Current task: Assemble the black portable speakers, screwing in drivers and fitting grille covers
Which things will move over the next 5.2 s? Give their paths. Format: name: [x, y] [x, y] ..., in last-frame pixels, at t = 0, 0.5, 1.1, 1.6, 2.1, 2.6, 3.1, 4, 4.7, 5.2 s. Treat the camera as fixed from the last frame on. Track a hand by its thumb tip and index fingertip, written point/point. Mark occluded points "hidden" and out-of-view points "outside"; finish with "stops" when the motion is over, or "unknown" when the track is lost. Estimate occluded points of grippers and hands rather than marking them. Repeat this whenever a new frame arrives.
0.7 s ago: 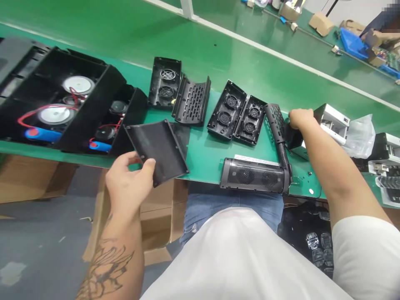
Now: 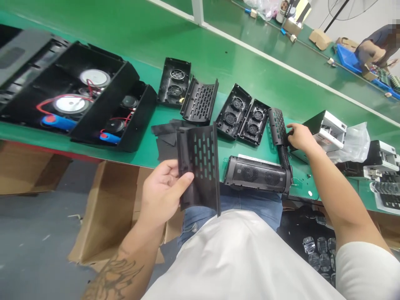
black slotted grille cover: [199, 167] [209, 174] [209, 174] [214, 176] [220, 183] [259, 210] [246, 219] hidden [315, 222] [238, 200]
black slotted grille cover: [277, 127] [275, 119] [277, 116] [275, 114] [275, 122] [275, 132] [275, 132] [275, 132] [275, 132] hidden
black portable speaker body: [258, 175] [258, 175] [258, 175] [258, 175] [258, 175] [258, 175] [258, 175] [258, 175] [218, 205] [168, 244]
left hand: [200, 174]/[186, 166] [204, 178]/[196, 175] [204, 180]/[194, 179] [208, 182]/[199, 180] [214, 188]/[202, 186] [252, 227]/[244, 206] [239, 219]/[245, 204] [224, 192]/[217, 147] unknown
right hand: [284, 133]/[287, 128] [269, 138]/[272, 137] [270, 128]/[271, 125] [272, 119]/[271, 111] unknown

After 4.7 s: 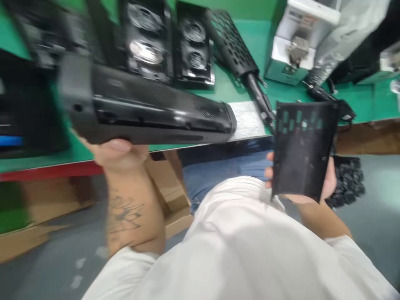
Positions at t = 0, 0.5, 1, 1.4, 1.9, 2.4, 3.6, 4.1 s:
black slotted grille cover: [303, 150] [200, 156] [175, 168] [185, 166] [184, 167] [182, 168] [181, 171] [178, 173]
black portable speaker body: [161, 168] [103, 224] [115, 213] [114, 201] [122, 199] [140, 187] [149, 182] [147, 181]
right hand: [327, 150]/[276, 148] [207, 146]/[189, 154] [174, 162]/[171, 171] [187, 162]/[176, 170] [186, 165]/[174, 169] [174, 165]/[173, 163] [174, 169]/[172, 165] [172, 169]/[172, 165]

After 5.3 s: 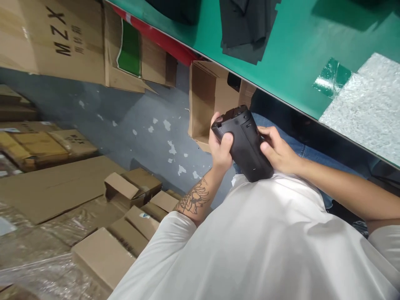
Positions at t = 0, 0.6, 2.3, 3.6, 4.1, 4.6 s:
black slotted grille cover: [260, 140] [267, 139] [277, 148] [267, 142] [270, 137] [272, 134]
black portable speaker body: [242, 144] [249, 141] [258, 141] [250, 141] [253, 133] [257, 130]
left hand: [228, 132]/[221, 111] [257, 147]/[230, 108] [233, 174]/[229, 140] [271, 152]/[234, 115] [268, 131]/[242, 104] [271, 122]/[247, 106]
right hand: [261, 143]/[255, 130] [257, 142]/[255, 105] [262, 123]/[251, 132] [246, 122]/[253, 105] [262, 165]/[269, 132] [268, 155]/[275, 133]

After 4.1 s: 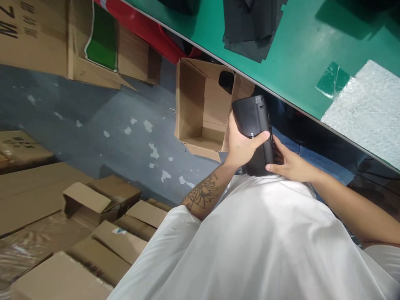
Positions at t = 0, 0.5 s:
left hand: [269, 132]/[241, 105] [271, 123]/[244, 106]
right hand: [264, 166]/[267, 133] [269, 156]/[271, 134]

